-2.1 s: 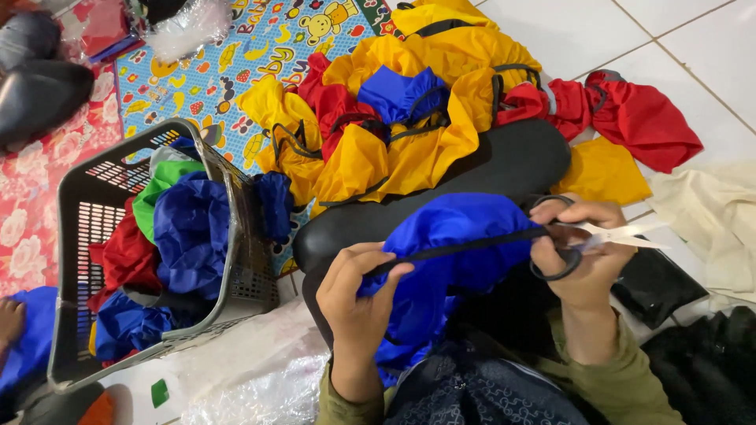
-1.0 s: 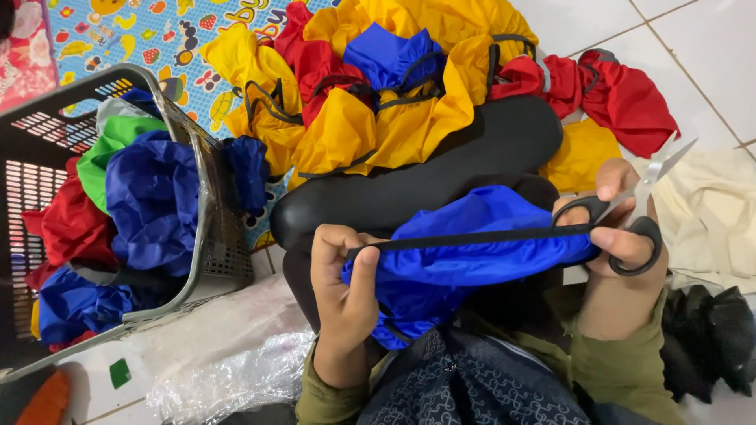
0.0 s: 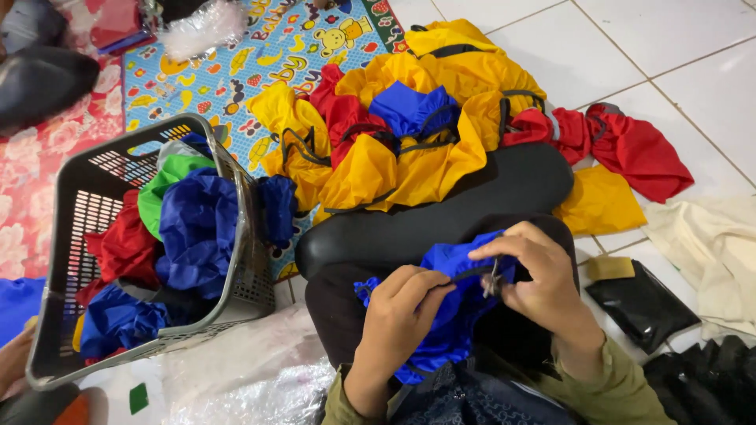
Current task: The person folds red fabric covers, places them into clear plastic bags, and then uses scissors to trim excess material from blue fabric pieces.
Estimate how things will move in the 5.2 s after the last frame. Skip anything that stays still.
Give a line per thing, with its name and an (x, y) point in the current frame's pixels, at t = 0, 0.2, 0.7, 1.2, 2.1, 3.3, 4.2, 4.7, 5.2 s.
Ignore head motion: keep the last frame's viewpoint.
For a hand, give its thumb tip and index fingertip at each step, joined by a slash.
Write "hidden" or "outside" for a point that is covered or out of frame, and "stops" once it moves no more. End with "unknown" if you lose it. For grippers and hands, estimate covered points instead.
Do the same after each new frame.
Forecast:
blue fabric cover with black trim: (451, 301) (448, 270) (452, 305) (465, 320) (480, 296) (483, 275) (480, 285) (451, 276) (448, 281)
black-handled scissors: (493, 281) (538, 240) (690, 282) (649, 236) (661, 204) (587, 188) (612, 272) (526, 306) (514, 294)
left hand: (449, 285)/(444, 278) (397, 276)/(402, 278) (307, 291)/(303, 295) (341, 318)/(368, 299) (365, 291)/(379, 306) (437, 276)/(438, 296) (445, 293)/(440, 282) (446, 293)/(445, 283) (458, 298)/(456, 299)
right hand: (483, 265)/(479, 254) (529, 236)/(539, 218) (632, 285)/(671, 245) (603, 251)/(619, 222) (637, 226)/(629, 206) (553, 215)/(558, 197) (563, 285)/(581, 261) (507, 314)/(508, 264) (540, 272)/(502, 261)

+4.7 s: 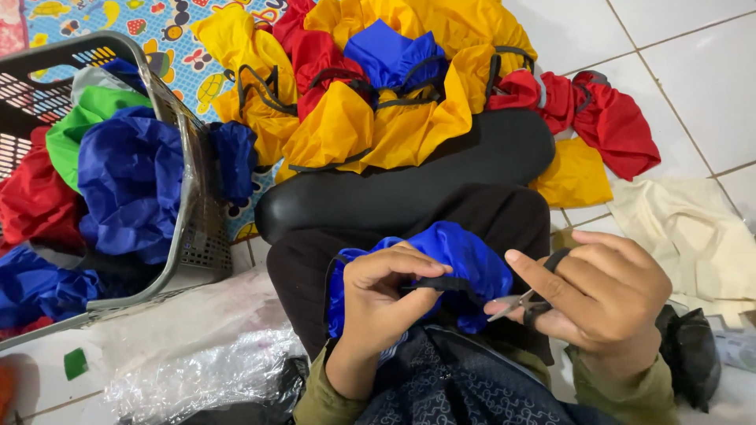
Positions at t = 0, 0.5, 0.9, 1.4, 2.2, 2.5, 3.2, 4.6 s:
blue fabric cover with black trim: (446, 262) (441, 267) (450, 266) (457, 261) (455, 262) (455, 261) (459, 266) (461, 292)
black-handled scissors: (526, 299) (512, 284) (516, 288) (522, 286) (512, 289) (513, 277) (527, 289) (534, 276)
left hand: (438, 280)/(440, 271) (451, 286)/(450, 288) (459, 284)/(459, 285) (465, 282)/(464, 286) (457, 285)/(458, 288) (466, 284)/(461, 291) (472, 289)/(468, 294) (463, 263)/(451, 295)
right hand: (502, 306)/(510, 252) (542, 262)/(502, 247) (524, 275)/(508, 249) (521, 279)/(515, 245) (518, 271)/(504, 258) (548, 254)/(511, 253) (497, 330)/(519, 272) (482, 311)/(501, 266)

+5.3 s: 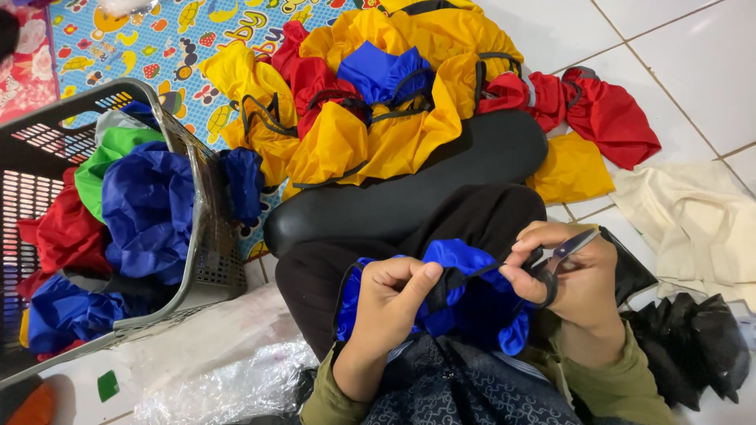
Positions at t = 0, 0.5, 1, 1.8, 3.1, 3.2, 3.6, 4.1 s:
blue fabric cover with black trim: (451, 297) (458, 296) (451, 294) (455, 296) (447, 283) (444, 278) (471, 298) (457, 290)
black-handled scissors: (553, 257) (518, 256) (502, 288) (502, 280) (505, 247) (529, 230) (619, 222) (615, 214)
left hand: (438, 265)/(413, 305) (440, 264)/(417, 300) (439, 267)/(426, 306) (443, 268)/(431, 307) (390, 257)/(401, 282) (371, 255)/(373, 291) (338, 238)/(374, 249) (339, 234)/(338, 256)
right hand: (501, 267)/(515, 249) (483, 252)/(501, 234) (473, 310)/(509, 271) (475, 292)/(508, 267) (488, 239)/(506, 227) (508, 232)/(524, 211) (600, 250)/(591, 231) (576, 259)/(568, 239)

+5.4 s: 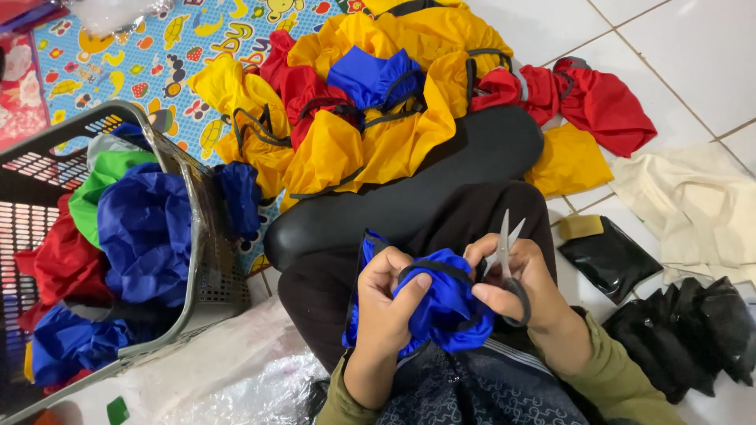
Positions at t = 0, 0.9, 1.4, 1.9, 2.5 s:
blue fabric cover with black trim: (435, 301) (374, 297) (408, 250) (408, 264) (428, 189)
black-handled scissors: (502, 257) (538, 257) hidden hidden (520, 240)
left hand: (426, 273)/(407, 287) (328, 274)/(334, 286) (461, 291)/(461, 283) (408, 195)/(409, 185) (376, 197)/(369, 177)
right hand: (472, 287)/(469, 272) (517, 275)/(556, 259) (534, 301)/(546, 286) (442, 272)/(431, 228) (512, 161)/(497, 160)

